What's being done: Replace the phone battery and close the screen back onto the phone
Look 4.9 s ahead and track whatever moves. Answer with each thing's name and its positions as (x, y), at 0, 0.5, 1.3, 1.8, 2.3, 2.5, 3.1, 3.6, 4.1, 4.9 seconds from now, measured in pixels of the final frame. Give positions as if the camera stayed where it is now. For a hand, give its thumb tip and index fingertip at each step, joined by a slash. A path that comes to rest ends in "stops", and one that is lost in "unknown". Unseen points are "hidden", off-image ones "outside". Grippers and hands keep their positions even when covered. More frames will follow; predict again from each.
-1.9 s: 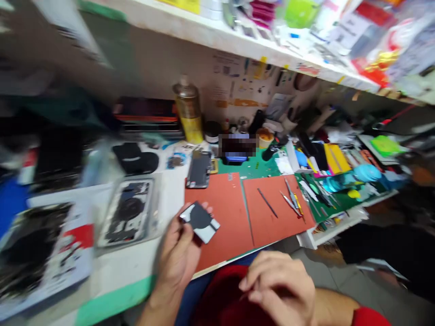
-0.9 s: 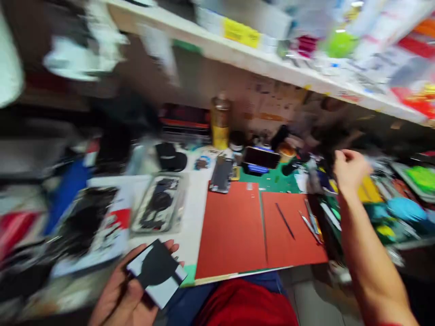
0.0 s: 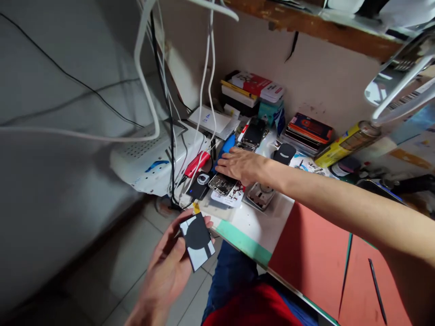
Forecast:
black phone battery: (197, 241) (202, 243) (247, 255) (249, 264) (257, 263) (268, 265) (319, 274) (332, 281) (324, 270) (321, 267)
open phone body with logic board: (226, 177) (229, 172) (316, 259) (321, 269) (317, 266) (316, 261) stops
left hand: (183, 234)/(186, 214) (186, 236)/(192, 214) (246, 246)/(239, 216) (246, 257)/(242, 225) (253, 253)/(247, 225) (264, 266)/(262, 234) (311, 281)/(354, 289) (322, 282)/(364, 289) (299, 270)/(312, 259) (313, 275)/(315, 257)
right hand: (242, 180)/(218, 172) (242, 171)/(226, 166) (310, 274)/(323, 265) (321, 271)/(298, 264) (328, 270)/(311, 249) (326, 280)/(314, 242) (331, 289)/(321, 290) (339, 301)/(337, 274) (336, 293)/(336, 268) (334, 283)/(330, 264)

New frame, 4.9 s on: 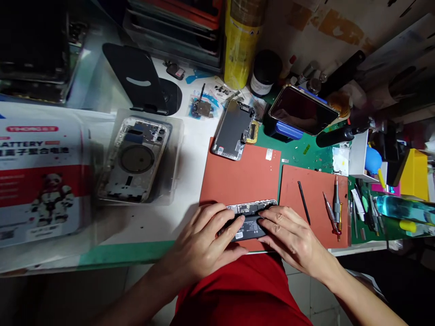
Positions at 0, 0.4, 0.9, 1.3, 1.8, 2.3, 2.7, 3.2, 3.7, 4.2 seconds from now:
left hand: (242, 240)/(243, 220) (243, 235)/(242, 216) (242, 237)/(242, 216) (242, 234)/(243, 214) (240, 236)/(242, 216) (240, 234)/(242, 216) (241, 235)/(242, 216) (241, 233)/(244, 216) (231, 235)/(237, 226) (231, 236)/(237, 227)

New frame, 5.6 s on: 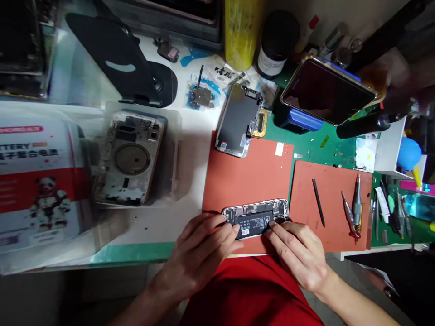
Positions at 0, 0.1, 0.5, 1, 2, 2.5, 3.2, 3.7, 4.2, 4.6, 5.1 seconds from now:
black phone battery: (253, 225) (253, 224) (253, 223) (257, 224) (264, 242) (263, 240) (267, 243) (268, 244) (269, 240) (274, 243) (273, 242)
open phone body with logic board: (255, 218) (255, 218) (254, 218) (260, 220) (259, 237) (258, 235) (261, 236) (262, 239) (264, 235) stops
left hand: (236, 239)/(241, 231) (236, 240)/(240, 231) (236, 242)/(245, 234) (241, 237)/(255, 212) (268, 251)/(260, 226) (273, 251)/(261, 218) (270, 241)/(261, 214) (272, 233)/(265, 219) (271, 230)/(268, 214) (264, 249)/(268, 215) (264, 247)/(268, 215)
right hand: (280, 246)/(268, 233) (278, 244)/(268, 233) (278, 246)/(268, 237) (273, 262)/(262, 241) (277, 266)/(269, 240) (279, 261)/(269, 240) (280, 261)/(275, 243) (276, 264)/(267, 254) (276, 262)/(268, 253) stops

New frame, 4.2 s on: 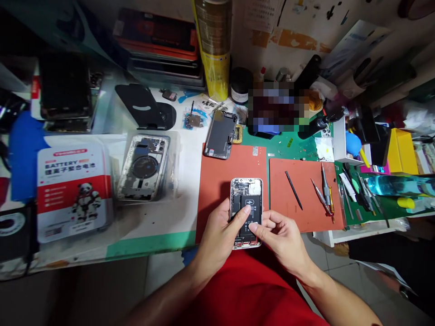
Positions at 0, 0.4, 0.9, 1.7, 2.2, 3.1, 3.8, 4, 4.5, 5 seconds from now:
left hand: (249, 206)/(250, 201) (244, 219)/(249, 199) (245, 219)/(249, 200) (243, 220)/(247, 201) (242, 221)/(246, 202) (249, 214)/(245, 201) (249, 205)/(246, 199) (250, 204)/(246, 200) (254, 203)/(246, 200) (250, 203)/(248, 195)
right hand: (253, 225)/(251, 228) (255, 224)/(253, 227) (254, 225)/(253, 228) (254, 226)/(253, 227) (254, 226)/(253, 229) (252, 225)/(252, 224) (246, 234)/(248, 236) (247, 235)/(249, 236) (247, 236)/(248, 235) (250, 233)/(250, 234)

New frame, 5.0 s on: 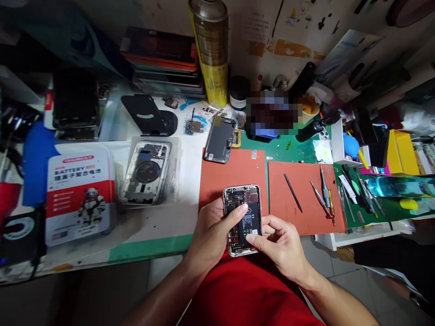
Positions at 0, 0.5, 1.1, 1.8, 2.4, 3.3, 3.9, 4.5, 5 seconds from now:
black phone battery: (249, 224) (248, 224) (251, 218) (251, 218) (248, 216) (244, 214) (241, 213) (236, 211) (244, 213)
open phone body with logic board: (243, 220) (241, 220) (246, 214) (246, 214) (242, 213) (239, 211) (234, 210) (230, 207) (238, 210)
left hand: (248, 205)/(247, 198) (253, 205)/(246, 201) (254, 200)/(251, 198) (253, 200)/(249, 198) (252, 198)/(247, 196) (247, 197)/(242, 194) (243, 193)/(236, 188) (241, 191)/(233, 185) (248, 197)/(240, 191)
right hand: (249, 236)/(249, 237) (247, 235)/(248, 235) (245, 233)/(244, 228) (246, 231)/(241, 230) (250, 227)/(243, 236) (261, 223)/(258, 216) (315, 159)/(319, 154) (331, 149)/(331, 141) (245, 226)/(245, 235)

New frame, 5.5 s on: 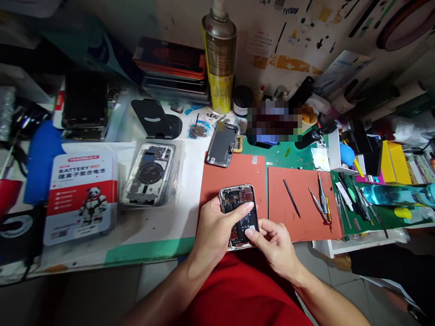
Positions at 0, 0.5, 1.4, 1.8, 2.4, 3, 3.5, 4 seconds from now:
right hand: (247, 230)/(257, 243) (251, 229)/(259, 244) (247, 230)/(255, 243) (250, 227)/(257, 243) (243, 233)/(246, 234) (251, 228)/(246, 236) (251, 231)/(246, 240) (247, 231)/(246, 240)

